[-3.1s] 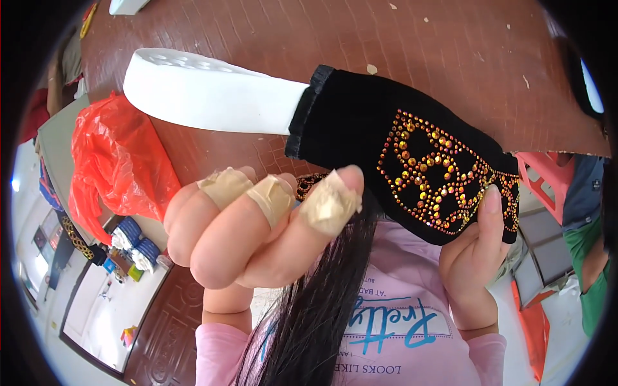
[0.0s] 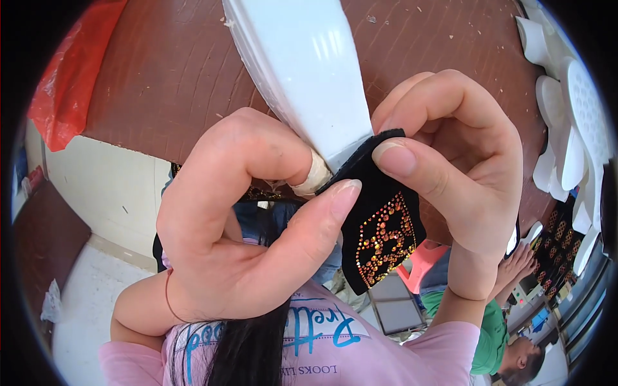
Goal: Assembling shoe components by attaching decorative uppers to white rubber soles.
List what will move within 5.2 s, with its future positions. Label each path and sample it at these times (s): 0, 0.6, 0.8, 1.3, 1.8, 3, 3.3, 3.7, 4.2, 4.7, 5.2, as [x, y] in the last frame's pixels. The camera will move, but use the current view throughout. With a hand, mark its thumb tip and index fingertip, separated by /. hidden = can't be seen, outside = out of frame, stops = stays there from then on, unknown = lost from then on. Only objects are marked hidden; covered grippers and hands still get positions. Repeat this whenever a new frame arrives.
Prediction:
white rubber wedge sole: [319, 106] [318, 111] [322, 119] [319, 119] [340, 115] [330, 117] [325, 113] [321, 114] [319, 115] [322, 113] [323, 102]
black rhinestone upper strip: [381, 227] [384, 225] [379, 225] [372, 227] [386, 225] [383, 229] [380, 241] [380, 242] [377, 244] [389, 236] [386, 231]
left hand: [318, 204]/[304, 186] [297, 182]/[289, 182] [284, 180]/[292, 176] [263, 223]/[274, 164] [293, 213]/[301, 159] [327, 216]/[328, 176] [310, 204]/[300, 175] [320, 222]/[316, 208] [322, 210]/[297, 187] [333, 204]/[303, 180] [315, 175]/[297, 150]
right hand: [386, 165]/[394, 132] [384, 134]/[373, 110] [394, 126]/[373, 113] [385, 121]/[363, 102] [454, 182]/[453, 141] [408, 200]/[400, 136] [386, 175]/[380, 138] [384, 182]/[400, 159] [384, 181]/[394, 153] [384, 158]/[371, 140] [371, 133]/[346, 109]

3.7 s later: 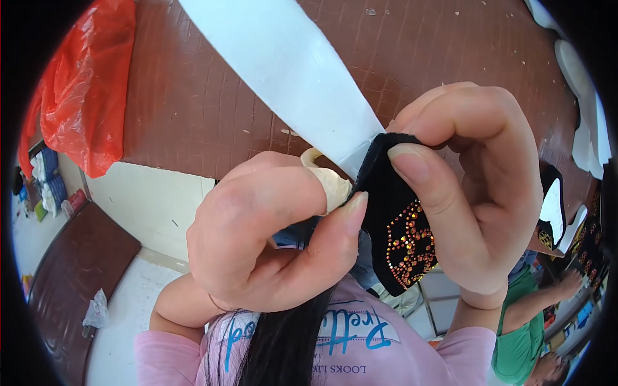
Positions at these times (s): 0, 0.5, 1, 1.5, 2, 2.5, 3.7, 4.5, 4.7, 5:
white rubber wedge sole: [319, 101] [317, 103] [319, 100] [316, 89] [291, 60] [333, 141] [469, 254] [384, 242] [388, 244] [382, 233]
black rhinestone upper strip: [401, 227] [398, 230] [410, 219] [408, 215] [395, 198] [410, 207] [427, 310] [376, 292] [372, 292] [370, 298]
left hand: [337, 211]/[323, 194] [336, 197]/[304, 175] [344, 189]/[310, 168] [322, 162]/[300, 139] [347, 129]/[291, 111] [327, 130]/[495, 125] [400, 133]/[457, 173] [347, 274]/[387, 253] [349, 268]/[392, 245] [344, 252]/[382, 235]
right hand: [402, 163]/[411, 134] [401, 161]/[405, 128] [394, 136]/[379, 120] [374, 111]/[347, 93] [535, 186]/[527, 146] [351, 243]/[319, 202] [440, 348]/[457, 342] [383, 274]/[396, 277] [377, 283]/[406, 280] [361, 306]/[366, 305]

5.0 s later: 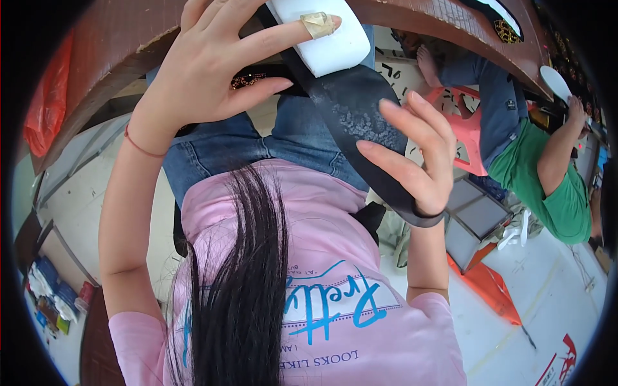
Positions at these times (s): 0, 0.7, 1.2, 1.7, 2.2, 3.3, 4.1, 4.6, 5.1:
white rubber wedge sole: [317, 29] [304, 22] [347, 41] [348, 25] [351, 30] [325, 15] outside outside outside
black rhinestone upper strip: [365, 125] [329, 129] [352, 108] [364, 88] [361, 83] [359, 108] [364, 80] [330, 38] [324, 16]
left hand: [297, 84]/[318, 31] [306, 68]/[321, 28] [307, 46]/[327, 24] [324, 46]/[317, 5] [313, 53]/outside [318, 67]/outside [334, 43]/outside [290, 43]/outside [293, 37]/outside
right hand: [366, 155]/[367, 139] [332, 175]/[327, 169] [375, 171]/[373, 169] [395, 150]/[393, 151] [463, 136]/[464, 146] [496, 206]/[503, 214] [491, 161]/[501, 167] [400, 93]/[409, 89] [357, 48]/[364, 39]

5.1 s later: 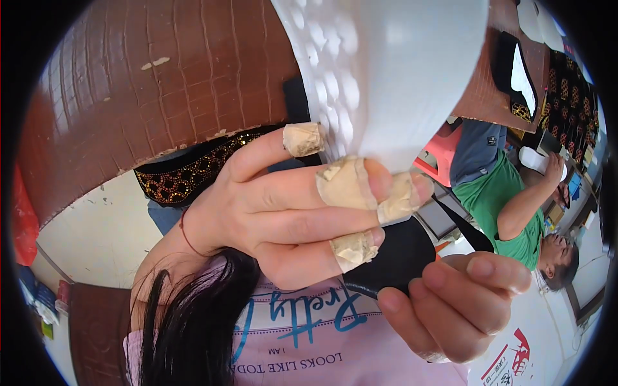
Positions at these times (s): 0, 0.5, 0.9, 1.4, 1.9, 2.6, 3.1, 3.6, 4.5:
white rubber wedge sole: [386, 82] [373, 72] outside outside [394, 74] [424, 53] [397, 63] [386, 81] [506, 374]
black rhinestone upper strip: [396, 259] [425, 352] [388, 326] [354, 302] [361, 258] [377, 263] [361, 267] [363, 281] [427, 294]
left hand: [349, 214]/[389, 243] [321, 236]/[374, 256] [296, 260]/[330, 383] [325, 175]/[339, 91] [343, 282]/[307, 255] [349, 240]/[339, 236] [313, 233]/[302, 212] [323, 204]/[364, 153] [385, 350]/[468, 255]
right hand: [405, 294]/[412, 305] [382, 273]/[384, 293] [398, 271]/[402, 281] [388, 282]/[389, 281] [394, 271]/[396, 275] [395, 287]/[397, 297] [384, 295]/[387, 302] [395, 304]/[396, 319] [433, 379]/[424, 379]

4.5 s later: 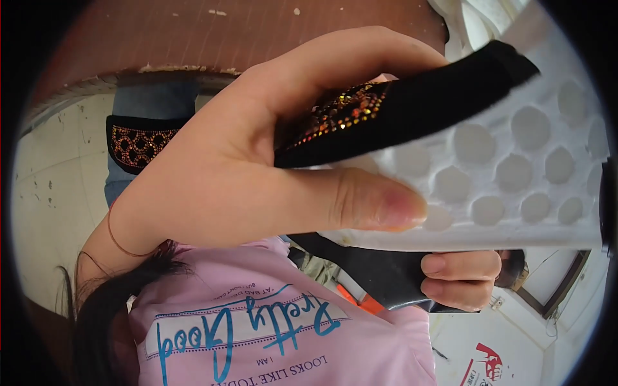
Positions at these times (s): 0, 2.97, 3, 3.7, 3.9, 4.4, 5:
white rubber wedge sole: [492, 174] [584, 252] [587, 247] [501, 108] [464, 69] outside outside
black rhinestone upper strip: [386, 121] [483, 244] [483, 229] [447, 204] [426, 180] [375, 49] [231, 0]
left hand: [372, 200]/[398, 80] [457, 206]/[476, 141] [458, 205]/[476, 140] [405, 120]/[418, 137] [369, 103]/[373, 117] [274, 3]/outside [173, 34]/[187, 15]
right hand: [434, 283]/[422, 296] [479, 217]/[489, 201] [479, 217]/[489, 202] [528, 158]/[532, 151] [484, 133]/[508, 134] outside outside

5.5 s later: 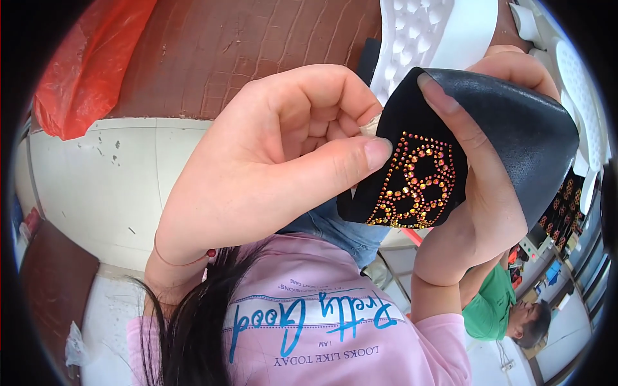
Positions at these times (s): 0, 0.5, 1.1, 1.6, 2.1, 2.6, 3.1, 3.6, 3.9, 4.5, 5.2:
white rubber wedge sole: [425, 53] [425, 52] [400, 72] [421, 34] [430, 30] [443, 39] [437, 49] [440, 53] [425, 55] [429, 38] [425, 42]
black rhinestone upper strip: [430, 150] [429, 152] [427, 157] [421, 136] [426, 123] [429, 128] [427, 140] [440, 156] [462, 215] [458, 119] [451, 117]
left hand: [380, 151]/[381, 126] [383, 141]/[387, 130] [352, 211]/[361, 183] [393, 182]/[362, 77] [421, 154]/[376, 42] [414, 156]/[377, 45] [395, 184]/[372, 50] [386, 201]/[383, 48] [386, 191]/[392, 50] [389, 194]/[394, 59] [393, 173]/[399, 57]
right hand: [437, 95]/[456, 81] [446, 104]/[448, 85] [407, 126]/[397, 101] [456, 93]/[439, 64] [436, 76]/[446, 71] [444, 82]/[447, 69] [497, 108]/[491, 82] [471, 166]/[477, 131] [512, 227]/[528, 196] [490, 104]/[479, 72] [481, 102]/[484, 71]

